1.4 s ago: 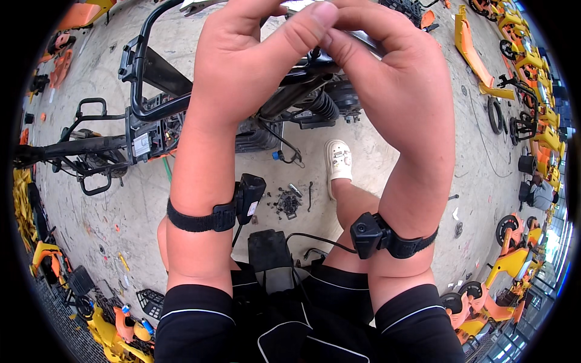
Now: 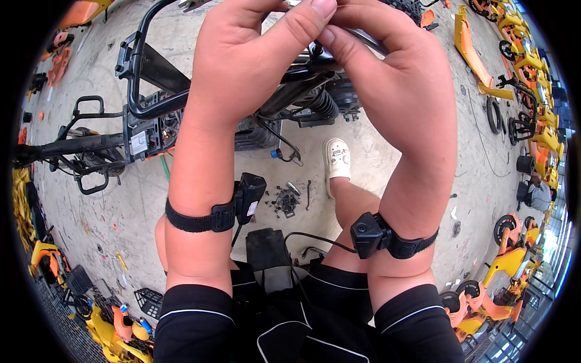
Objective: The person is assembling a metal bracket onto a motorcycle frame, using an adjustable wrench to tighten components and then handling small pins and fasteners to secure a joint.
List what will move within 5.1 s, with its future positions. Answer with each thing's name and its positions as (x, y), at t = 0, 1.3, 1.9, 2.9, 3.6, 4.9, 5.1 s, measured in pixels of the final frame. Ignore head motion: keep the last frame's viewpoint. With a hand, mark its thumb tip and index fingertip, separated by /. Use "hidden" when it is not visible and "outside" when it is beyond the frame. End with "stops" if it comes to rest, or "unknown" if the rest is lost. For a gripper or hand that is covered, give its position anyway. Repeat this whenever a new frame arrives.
left hand: (323, 10)/outside (329, 14)/outside (331, 14)/outside (331, 18)/(335, 1) (329, 18)/(332, 5) (328, 22)/(330, 5) (326, 23)/(331, 9)
right hand: (329, 33)/(330, 20) (331, 35)/(333, 19) (321, 27)/(319, 12) (327, 39)/(334, 31) (330, 37)/(333, 30) (329, 36)/(328, 23) (329, 35)/(329, 26)

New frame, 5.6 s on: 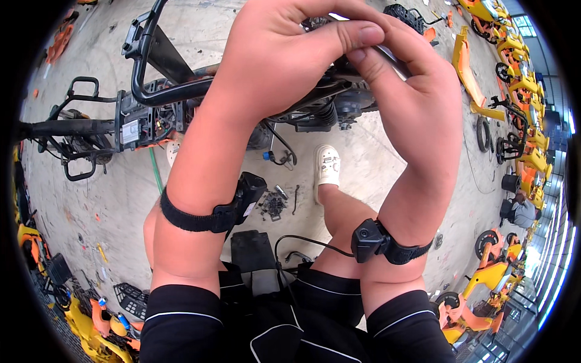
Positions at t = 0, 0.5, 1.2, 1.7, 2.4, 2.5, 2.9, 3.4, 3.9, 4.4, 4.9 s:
dark metal screwdriver bit: hidden (378, 36) (403, 45) (401, 42) (394, 47) (392, 47) (397, 48) (407, 45) (398, 49) (411, 44) (405, 47)
left hand: (363, 36)/(369, 25) (276, 92)/(281, 83) (298, 183)/(301, 178) (299, 179)/(307, 172) (303, 179)/(308, 172) (302, 178)/(307, 172) (299, 176)/(303, 170) (299, 176)/(301, 170) (295, 175)/(300, 168) (289, 173)/(295, 171) (296, 172)/(301, 167)
right hand: (361, 45)/(361, 31) (359, 52)/(361, 45) (370, 47)/(385, 36) (382, 45)/(407, 14) (388, 44)/(413, 12) (389, 44)/(412, 15) (388, 43)/(421, 16) (389, 42)/(420, 20) (386, 45)/(423, 22) (392, 46)/(429, 21) (395, 46)/(424, 20)

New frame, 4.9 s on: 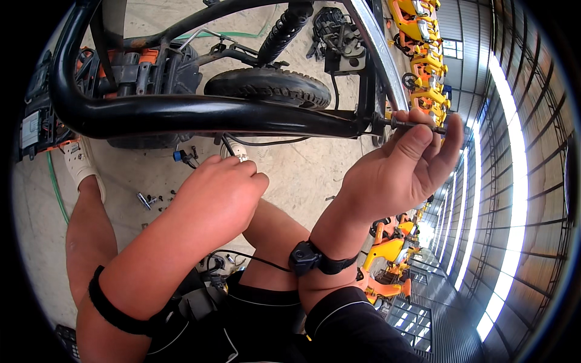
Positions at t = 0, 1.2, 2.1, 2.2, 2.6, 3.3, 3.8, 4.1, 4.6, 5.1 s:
dark metal screwdriver bit: (427, 128) (424, 126) (435, 128) (428, 132) (425, 127) (427, 128) (435, 131) (437, 133) (430, 129) (428, 129)
right hand: (426, 130)/(448, 113) (431, 130)/(453, 113) (432, 133)/(456, 113) (434, 138)/(459, 115) (441, 141)/(463, 118) (436, 141)/(464, 125) (433, 135)/(460, 121) (434, 137)/(462, 120) stops

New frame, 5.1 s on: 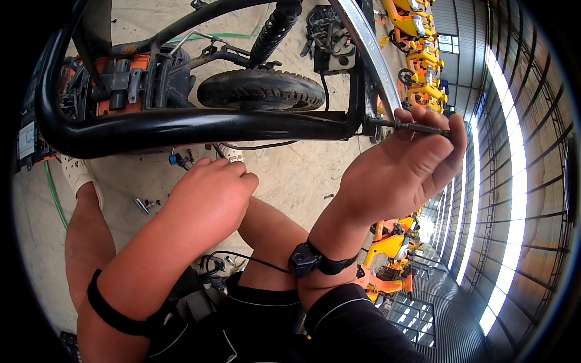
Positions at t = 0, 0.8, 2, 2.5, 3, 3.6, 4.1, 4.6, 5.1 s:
dark metal screwdriver bit: (424, 129) (431, 137) (413, 126) (416, 128) (419, 129) (428, 132) (428, 137) (447, 161) (308, 172)
small black bolt: (385, 123) (385, 125) (383, 112) (383, 109) (383, 106) (387, 108) (392, 116) (364, 87) hidden
left hand: (240, 197)/(242, 189) (241, 199)/(243, 191) (350, 80)/(362, 50) (334, 91)/(356, 61) (337, 89)/(351, 57) (341, 89)/(353, 60) (356, 103)/(371, 71) (373, 98)/(377, 57) (231, 200)/(230, 182)
right hand: (434, 136)/(459, 120) (432, 141)/(466, 123) (420, 135)/(430, 105) (419, 138)/(428, 109) (419, 140)/(426, 115) (425, 145)/(429, 121) (425, 148)/(427, 129) (445, 170)/(441, 156) (268, 206)/(265, 193)

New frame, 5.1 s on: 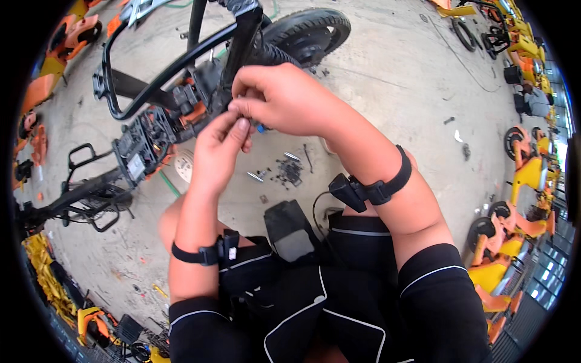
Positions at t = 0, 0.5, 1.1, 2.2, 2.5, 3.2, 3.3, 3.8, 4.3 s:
dark metal screwdriver bit: (262, 65) (270, 107) hidden hidden hidden hidden hidden hidden hidden
left hand: (243, 117)/(248, 108) (243, 136)/(247, 132) (258, 163)/(257, 146) (260, 173)/(258, 159) (257, 178)/(256, 164) (260, 185)/(258, 170) (260, 186)/(258, 172) (260, 182)/(259, 167) (263, 182)/(261, 169)
right hand: (236, 102)/(242, 97) (277, 100)/(272, 100) (263, 143)/(251, 139) (282, 120)/(285, 117) (271, 118)/(272, 115) (270, 129)/(273, 126) (268, 127)/(271, 125) (282, 134)/(288, 131) (290, 133)/(292, 131)

